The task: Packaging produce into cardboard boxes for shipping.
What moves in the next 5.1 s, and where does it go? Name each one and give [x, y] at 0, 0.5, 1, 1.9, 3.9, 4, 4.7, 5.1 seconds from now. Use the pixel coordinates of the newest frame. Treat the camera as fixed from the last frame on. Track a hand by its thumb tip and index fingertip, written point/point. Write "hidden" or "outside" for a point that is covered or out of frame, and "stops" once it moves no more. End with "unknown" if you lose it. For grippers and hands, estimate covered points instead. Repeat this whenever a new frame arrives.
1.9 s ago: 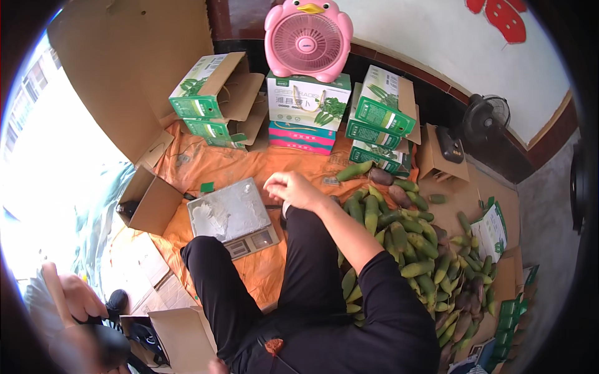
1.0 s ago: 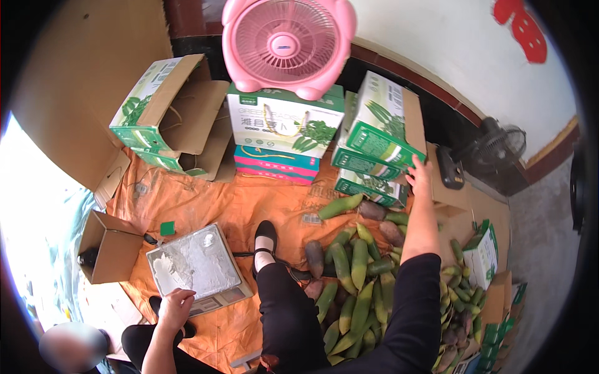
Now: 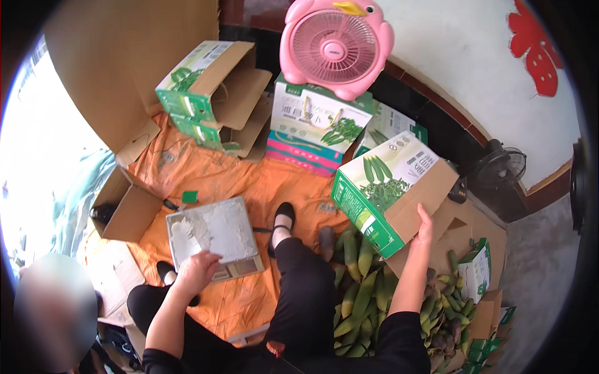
green and white cardboard produce box: [393, 192] [312, 159] [184, 213] [195, 221] [194, 227] [192, 228] [199, 230] [202, 227]
green radish: [366, 256] [366, 256] [366, 256] [366, 256] [240, 207] [226, 209] [236, 245] [236, 245]
left hand: [217, 264]/[220, 260] [199, 264]/[201, 256] [188, 268]/[184, 251] [178, 255]/[179, 253] [187, 257]/[189, 254] [186, 258]/[188, 254] [187, 262]/[192, 255] [190, 262]/[194, 256]
right hand: [420, 204]/[414, 200] [329, 239]/[326, 223] [223, 246]/[227, 242] [295, 203]/[290, 189] [279, 241]/[276, 225] [258, 241]/[258, 225] [253, 212]/[251, 201] [351, 246]/[357, 242]

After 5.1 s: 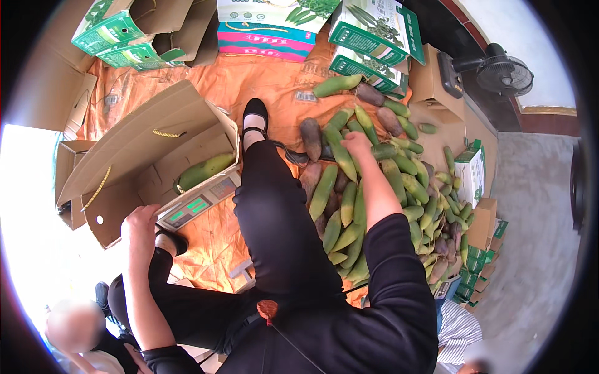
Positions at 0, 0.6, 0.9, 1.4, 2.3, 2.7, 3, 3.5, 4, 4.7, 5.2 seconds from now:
green and white cardboard produce box: [154, 166] [153, 165] [152, 166] [156, 160] [155, 165] [154, 172] [161, 177] [164, 176] [160, 164] [146, 163] [156, 166]
green radish: hidden [348, 145] [334, 121] [106, 179] [166, 170] stops
green radish: [337, 85] [337, 85] [337, 85] [337, 85] [337, 85] [337, 85] [336, 83] [336, 88] [301, 60] [232, 125] [204, 159]
left hand: [153, 217]/[156, 206] [153, 219]/[157, 209] [156, 220]/[161, 208] [156, 217]/[161, 207] [154, 217]/[158, 207] [153, 222]/[155, 211] [149, 228]/[155, 214] [149, 229]/[155, 213] [157, 219]/[161, 207] [152, 216]/[155, 206] [152, 216]/[156, 205]
right hand: [341, 141]/[347, 136] [332, 158]/[345, 146] [324, 131]/[332, 115] [138, 180]/[127, 159] [311, 99]/[312, 87] [342, 106]/[346, 108] [337, 85]/[343, 94] [333, 86]/[335, 93] [314, 95]/[309, 58] [186, 168]/[169, 148] [382, 146]/[389, 138]

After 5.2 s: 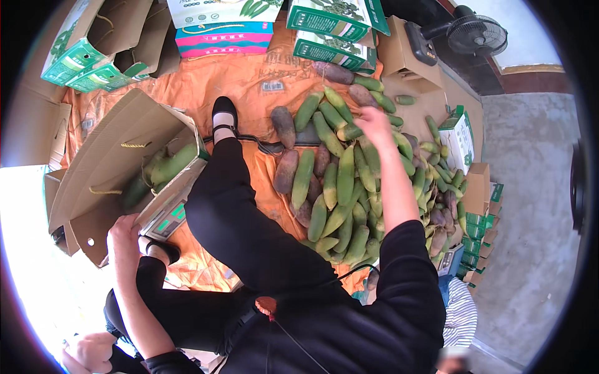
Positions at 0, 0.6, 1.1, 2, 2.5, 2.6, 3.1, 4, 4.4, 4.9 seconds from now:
green radish: [371, 157] [372, 157] [359, 137] [143, 200] stops
green radish: [345, 175] [345, 175] [345, 175] [345, 175] [345, 175] [342, 174] [334, 158] [136, 175] stops
green radish: [302, 178] [302, 178] [302, 178] [302, 178] [302, 178] [302, 178] [302, 178] [302, 178] [302, 178] [311, 161]
left hand: [133, 229]/[135, 218] [136, 228]/[137, 218] [139, 225]/[139, 216] [132, 229]/[131, 229] [133, 227]/[131, 221] [132, 228]/[130, 222] [138, 229]/[138, 224] [138, 227]/[136, 226] [138, 227]/[134, 225] [139, 223]/[134, 222]
right hand: [352, 122]/[359, 113] [375, 156]/[376, 153] [379, 157]/[370, 145] [198, 129]/[192, 114] [343, 170]/[351, 167] [337, 176]/[353, 171] [336, 165]/[338, 166] [130, 176]/[114, 146] [300, 148]/[305, 145] [308, 177]/[321, 174]

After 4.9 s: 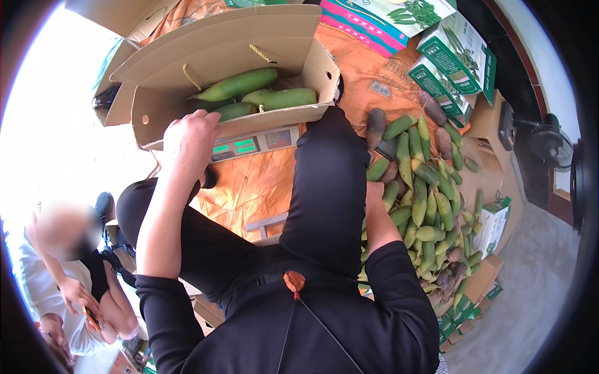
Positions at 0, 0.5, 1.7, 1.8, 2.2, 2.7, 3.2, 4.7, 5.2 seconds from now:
green radish: [376, 171] [383, 160] [200, 99] stops
green radish: [388, 201] [388, 201] [388, 201] [388, 201] [386, 196] [396, 181] [366, 44] [254, 90] [254, 90]
right hand: [367, 183]/[377, 187] [381, 167]/[381, 164] [403, 144]/[409, 135] [400, 169]/[408, 164] [378, 196]/[398, 193] [393, 179]/[405, 173] [373, 77]/[381, 28] [293, 48]/[293, 33] [294, 47]/[292, 32]

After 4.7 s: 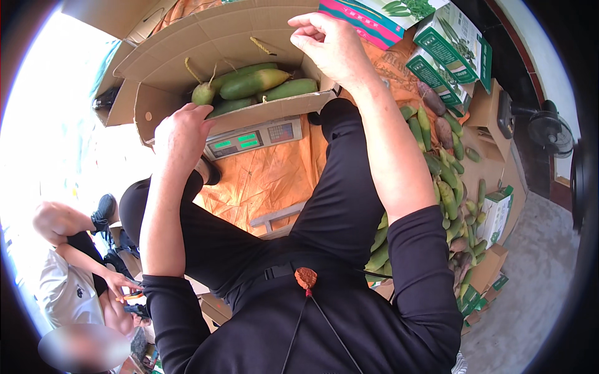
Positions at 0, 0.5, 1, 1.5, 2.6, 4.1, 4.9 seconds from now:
left hand: [212, 122]/[209, 111] [213, 121]/[209, 112] [214, 120]/[211, 110] [209, 121]/[208, 110] [213, 125]/[215, 107] [127, 113]/[122, 107] [158, 112]/[160, 106]
right hand: [293, 39]/[293, 24] [294, 37]/[291, 24] [297, 35]/[295, 22] [309, 31]/[310, 20] [316, 30]/[316, 25] [323, 63]/[333, 64] [324, 51]/[325, 55]

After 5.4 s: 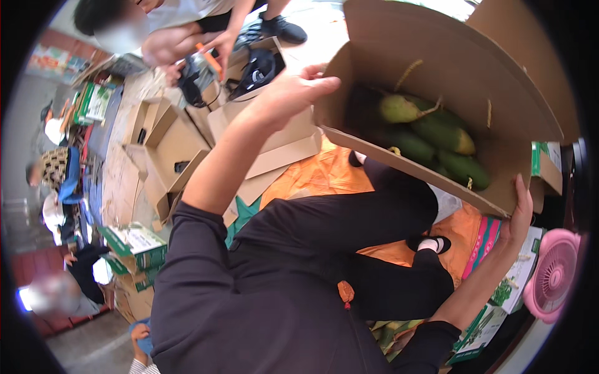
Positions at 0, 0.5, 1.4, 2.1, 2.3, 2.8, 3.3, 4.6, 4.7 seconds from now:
green and white cardboard produce box: [435, 117] [189, 163] [178, 252] hidden hidden hidden hidden hidden hidden
green and white cardboard produce box: [473, 329] [473, 329] [473, 329] [473, 329] [473, 329] [473, 329] [483, 332] [468, 368] [472, 368]
left hand: [340, 83]/[334, 71] [133, 190]/[136, 192] [153, 250]/[158, 248] [234, 92]/[241, 92] [287, 72]/[297, 75] [430, 218]/[433, 217] [407, 191]/[409, 190] [419, 195]/[423, 196] [420, 192]/[424, 193]
right hand: [520, 176]/[514, 170] [262, 154]/[279, 140] [243, 170]/[243, 165] [466, 187]/[466, 179] [480, 238]/[481, 230] [444, 299]/[445, 297] [450, 340]/[445, 340] [430, 373]/outside [430, 373]/outside

